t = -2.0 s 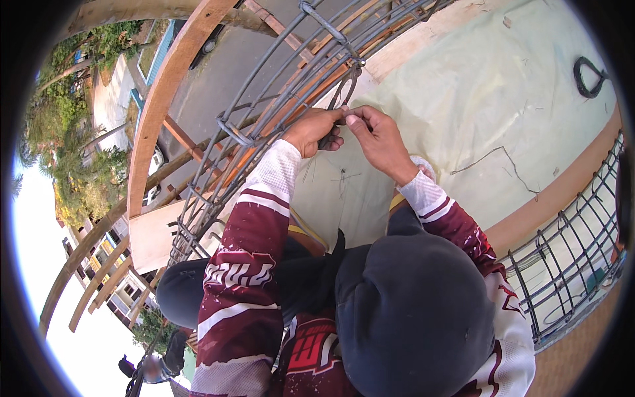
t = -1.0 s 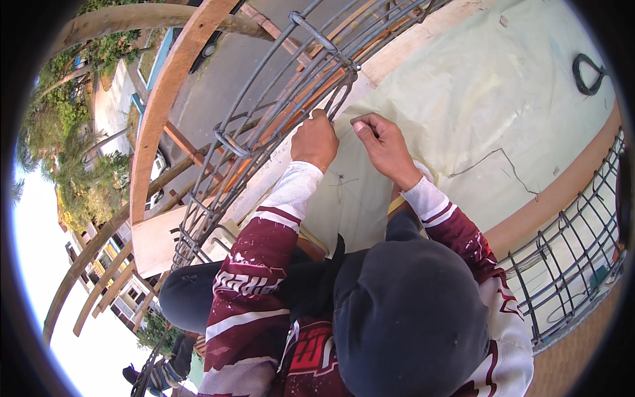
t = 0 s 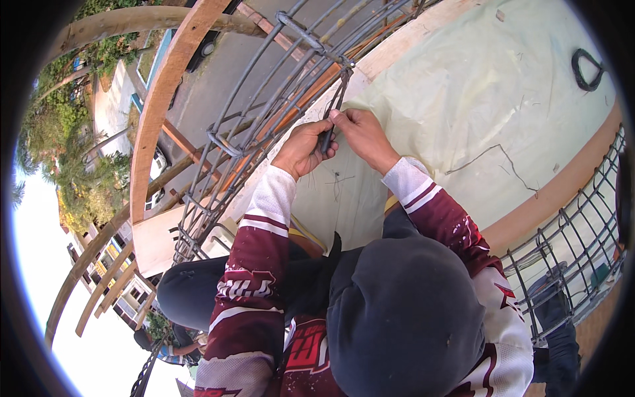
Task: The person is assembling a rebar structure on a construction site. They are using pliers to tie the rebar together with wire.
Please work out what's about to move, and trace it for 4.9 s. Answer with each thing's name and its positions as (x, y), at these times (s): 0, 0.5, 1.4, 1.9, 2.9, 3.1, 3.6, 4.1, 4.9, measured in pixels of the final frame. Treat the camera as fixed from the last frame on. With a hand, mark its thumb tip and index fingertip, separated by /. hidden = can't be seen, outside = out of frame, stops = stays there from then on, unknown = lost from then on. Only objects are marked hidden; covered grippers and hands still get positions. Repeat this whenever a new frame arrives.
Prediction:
black metal pincer pliers: (333, 111) (333, 104) (332, 107) (333, 105) (339, 108) (341, 118) (377, 121) (435, 124) (463, 122)
short piece of thin tie wire: hidden hidden hidden hidden hidden hidden (348, 139) (372, 123) (390, 74)
left hand: (328, 120)/(334, 127) (323, 133)/(317, 128) (328, 132)/(325, 142) (321, 141)/(314, 138) (334, 144)/(324, 126) (331, 153)/(321, 147) (324, 164)/(327, 158) (331, 150)/(334, 151) (349, 112)/(355, 110)
right hand: (335, 111)/(338, 129) (351, 117)/(355, 127) (323, 115)/(330, 135) (317, 111)/(328, 133) (330, 103)/(320, 111) (335, 113)/(322, 121) (374, 133)/(366, 115) (448, 160)/(433, 122) (476, 161)/(470, 129)

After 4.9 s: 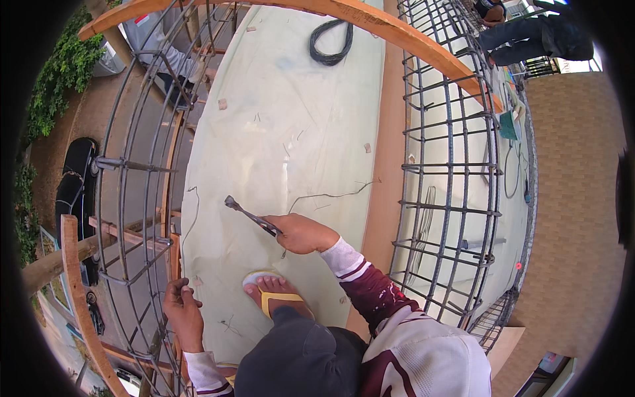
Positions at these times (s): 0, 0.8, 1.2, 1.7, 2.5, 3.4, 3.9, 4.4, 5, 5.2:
black metal pincer pliers: (256, 218) (274, 201) stops
short piece of thin tie wire: (186, 238) (222, 241) (213, 248) (221, 244) (201, 253) (213, 259) (215, 258) (227, 255) (205, 253) (205, 259)
left hand: (184, 287)/(187, 281) (216, 274)/(220, 272) (214, 276)/(220, 278) (219, 282)/(225, 286) (207, 272)/(215, 274) (208, 268)/(210, 284) (214, 265)/(220, 274) (226, 268)/(234, 265) (211, 271)/(218, 269) (213, 272)/(219, 269)
right hand: (284, 236)/(264, 218) (228, 208)/(218, 206) (230, 200)/(218, 198) (226, 201)/(219, 192) (204, 227)/(201, 224) (211, 227)/(208, 237) (218, 233)/(211, 232) (223, 218)/(218, 218) (206, 211)/(199, 206) (212, 207)/(210, 203)

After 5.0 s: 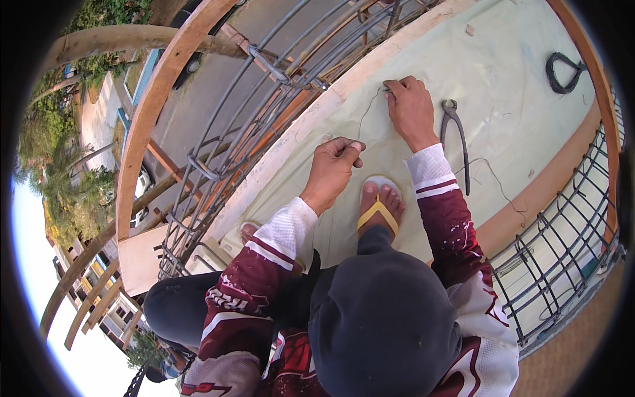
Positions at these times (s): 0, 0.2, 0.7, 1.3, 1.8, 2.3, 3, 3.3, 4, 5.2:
short piece of thin tie wire: (361, 124) (360, 130) (368, 121) (357, 132) (355, 132) (351, 123) (338, 144) (323, 145) (297, 163) hidden
left hand: (359, 145)/(363, 149) (360, 147)/(364, 149) (373, 129)/(376, 128) (339, 120)/(343, 123) (329, 118)/(334, 122) (330, 116)/(332, 116) (316, 120)/(319, 119) (305, 119)/(304, 113) (301, 123)/(305, 122) (236, 105)/(247, 104)
right hand: (391, 92)/(388, 83) (402, 94)/(402, 89) (388, 144)/(382, 143) (393, 158)/(383, 151) (389, 146)/(380, 141) (393, 146)/(386, 142) (374, 176)/(365, 172) (338, 177)/(327, 168) (325, 170)/(322, 155) (347, 74)/(329, 60)

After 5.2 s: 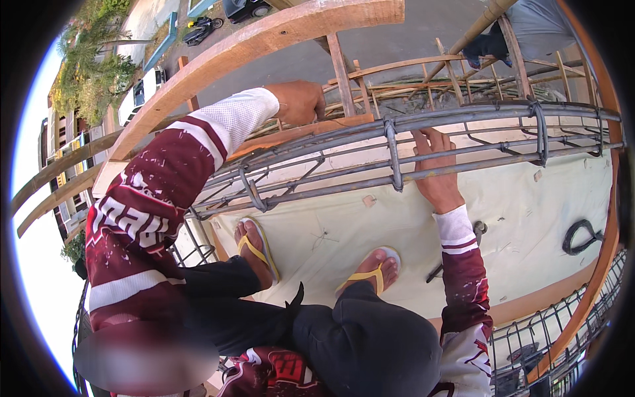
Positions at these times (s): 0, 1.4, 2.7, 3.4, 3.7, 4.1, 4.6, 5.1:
left hand: (305, 115)/(315, 116) (375, 129)/(377, 132) (386, 125)/(377, 133) (393, 113)/(383, 125) (396, 119)/(388, 126) (398, 118)/(388, 126) (390, 123)/(383, 126) (393, 125)/(385, 125)
right hand: (422, 150)/(416, 128) (380, 114)/(388, 116) (390, 118)/(393, 120) (406, 120)/(407, 120) (405, 132)/(407, 133) (397, 137)/(403, 139) (406, 115)/(408, 110) (388, 118)/(388, 128)

